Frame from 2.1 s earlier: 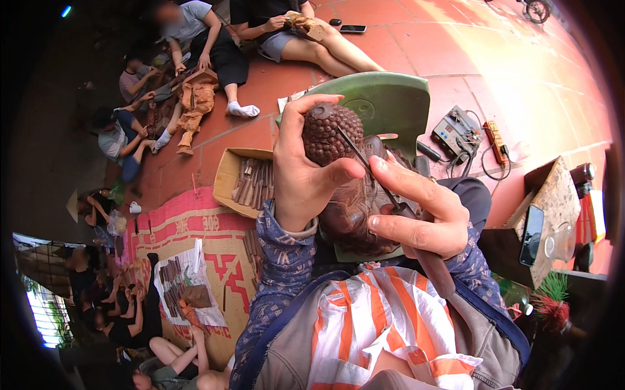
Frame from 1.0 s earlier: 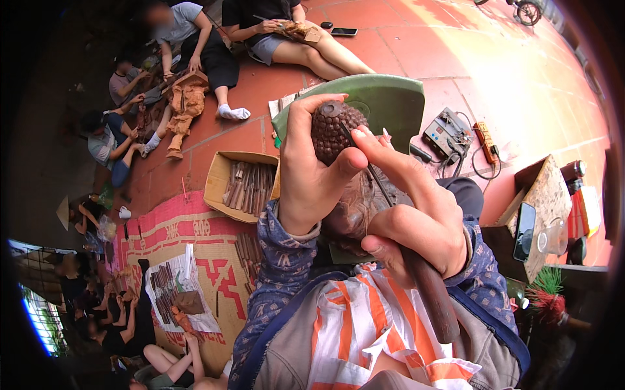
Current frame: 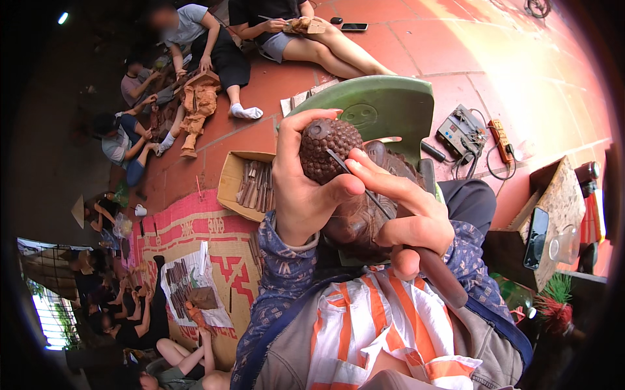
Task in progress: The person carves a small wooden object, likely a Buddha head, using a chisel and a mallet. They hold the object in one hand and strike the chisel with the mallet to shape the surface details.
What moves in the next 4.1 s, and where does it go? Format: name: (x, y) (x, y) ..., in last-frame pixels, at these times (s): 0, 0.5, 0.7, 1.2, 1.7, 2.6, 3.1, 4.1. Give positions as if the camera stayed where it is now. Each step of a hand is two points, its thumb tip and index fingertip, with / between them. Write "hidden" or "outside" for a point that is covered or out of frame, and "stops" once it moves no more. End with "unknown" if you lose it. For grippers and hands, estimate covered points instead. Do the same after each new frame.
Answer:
dark wooden Buddha statue: (353, 200) (355, 202) (356, 203) (356, 204) (349, 210) (364, 195) stops
wooden-handled chisel: (394, 223) (394, 229) (394, 233) (392, 233) (377, 244) (449, 128) (451, 114) (455, 158)
left hand: (373, 192)/(323, 109) (369, 192)/(322, 111) (367, 189)/(322, 109) (375, 197)/(324, 110) (362, 203)/(325, 109) (375, 167)/(331, 115) (378, 165)/(332, 114) (379, 159)/(331, 111)
right hand: (401, 289)/(382, 237) (374, 280)/(382, 239) (360, 277)/(380, 237) (362, 267)/(373, 230) (344, 262)/(368, 240) (465, 130)/(448, 156) (459, 124)/(455, 141) (451, 190)/(442, 169)

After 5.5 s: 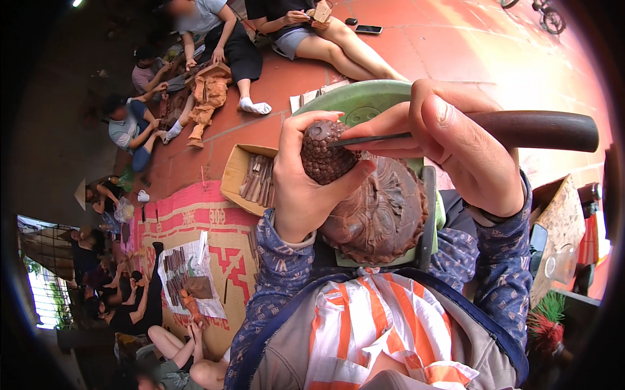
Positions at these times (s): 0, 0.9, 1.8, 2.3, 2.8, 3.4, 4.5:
wooden-handled chisel: (467, 130) (434, 168) (447, 167) (447, 141) (457, 155) (454, 154) (467, 106)
right hand: (447, 189)/(430, 160) (432, 199)/(415, 191) (417, 207)/(420, 188) (440, 171)/(435, 170) (426, 192)/(429, 178) (426, 189)/(430, 179) (452, 87)/(428, 132)

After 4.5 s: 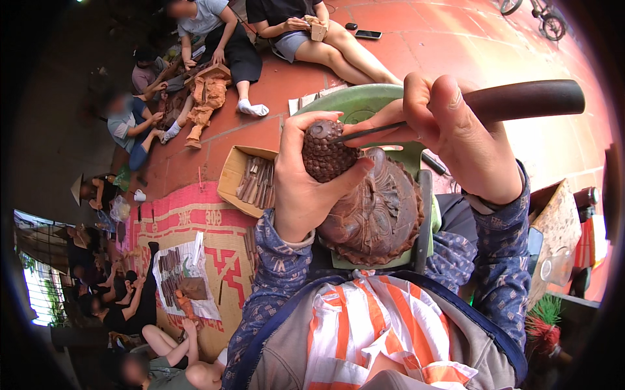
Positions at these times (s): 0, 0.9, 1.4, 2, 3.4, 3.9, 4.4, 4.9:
wooden-handled chisel: (464, 107) (447, 124) (417, 64) (426, 66) (434, 64) (424, 65) (446, 74) (394, 62)
right hand: (449, 89)/(426, 134) (412, 126)/(402, 108) (383, 77)/(379, 79) (378, 94)/(385, 94) (383, 92)/(384, 93) (359, 112)/(370, 113) (432, 115)/(432, 110) (367, 79)/(364, 84)

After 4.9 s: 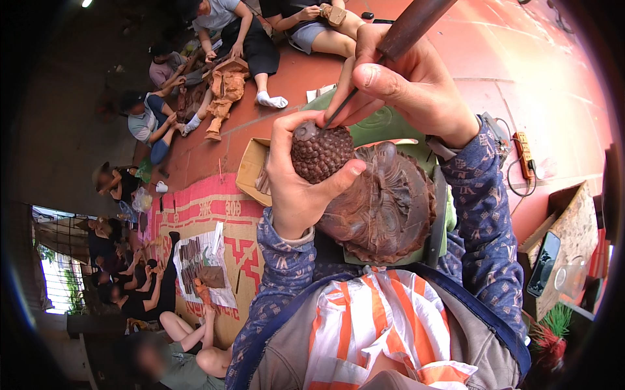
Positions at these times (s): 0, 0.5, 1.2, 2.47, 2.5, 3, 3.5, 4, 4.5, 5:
dark wooden Buddha statue: (365, 195) (368, 194) (364, 200) (353, 199) stops
wooden-handled chisel: (385, 55) (367, 51) (474, 88) (417, 213) (417, 213) (395, 199) (380, 203) (425, 170) (404, 172) (408, 190)
left hand: (367, 164)/(319, 116) (368, 162)/(319, 115) (364, 171)/(308, 108) (357, 182)/(323, 95) (357, 179)/(326, 97) (361, 166)/(328, 111) (358, 161)/(323, 113) (360, 157)/(325, 114) (357, 153)/(327, 112) (359, 160)/(329, 112)
right hand: (354, 76)/(356, 80) (335, 87)/(354, 84) (440, 136)/(443, 118) (386, 231)/(390, 211) (388, 230)/(390, 211) (379, 221)/(384, 208) (360, 218)/(370, 203) (414, 188)/(413, 182) (420, 186)/(402, 183) (401, 210)/(395, 200)

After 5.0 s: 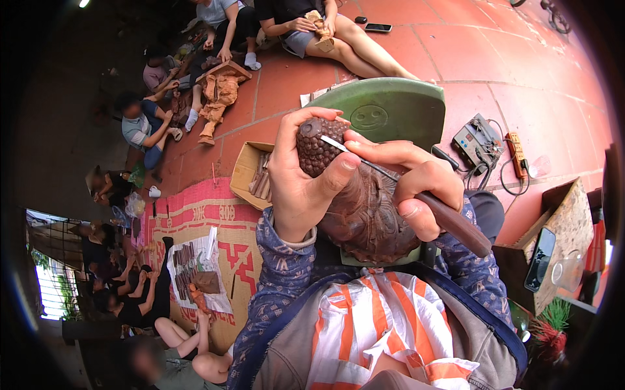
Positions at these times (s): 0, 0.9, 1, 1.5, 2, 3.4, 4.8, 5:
dark wooden Buddha statue: (357, 195) (360, 196) (358, 197) (360, 195) (358, 198) (364, 205) (345, 190) (345, 190)
wooden-handled chisel: (408, 187) (404, 197) (407, 196) (407, 181) (422, 185) (454, 230) (241, 220) (254, 201)
left hand: (361, 158)/(329, 112) (363, 161)/(332, 110) (364, 158)/(330, 111) (364, 153)/(331, 110) (370, 170)/(332, 108) (357, 172)/(314, 111) (225, 229)/(254, 202) (241, 208)/(263, 187)
right hand: (402, 206)/(395, 198) (390, 233)/(390, 205) (392, 231)/(394, 202) (399, 225)/(402, 193) (446, 227)/(420, 189) (488, 240)/(439, 219) (449, 216)/(458, 202) (446, 229)/(456, 213)

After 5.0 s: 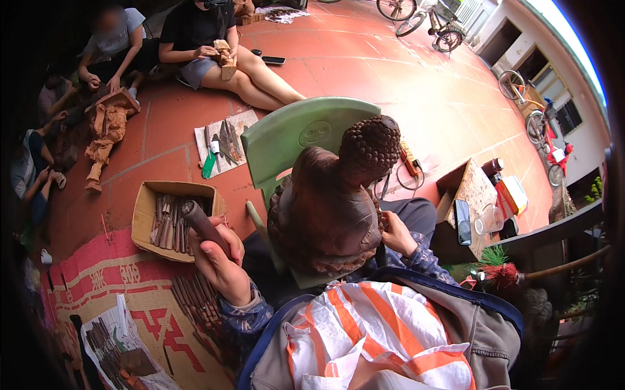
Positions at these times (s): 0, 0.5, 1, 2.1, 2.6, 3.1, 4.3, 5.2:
wooden-handled chisel: (212, 234) (217, 206) (423, 271) (433, 186) (441, 171) (423, 157) (435, 156) (426, 217)
dark flat wooden mallet: (381, 244) (380, 238) (379, 198) (490, 186) (501, 173) (484, 152) (491, 144) (493, 197)
left hand: (201, 244)/(216, 215) (225, 207)/(217, 197) (418, 277)/(446, 256) (459, 198)/(461, 175) (469, 181)/(468, 155) (449, 162)/(449, 140) (470, 162)/(472, 143) (452, 245)/(452, 219)
right hand: (376, 228)/(380, 213) (374, 232)/(379, 217) (381, 226)/(379, 212) (426, 197)/(437, 189) (424, 181)/(434, 172) (427, 174)/(430, 167) (434, 169)/(439, 155) (433, 200)/(442, 197)

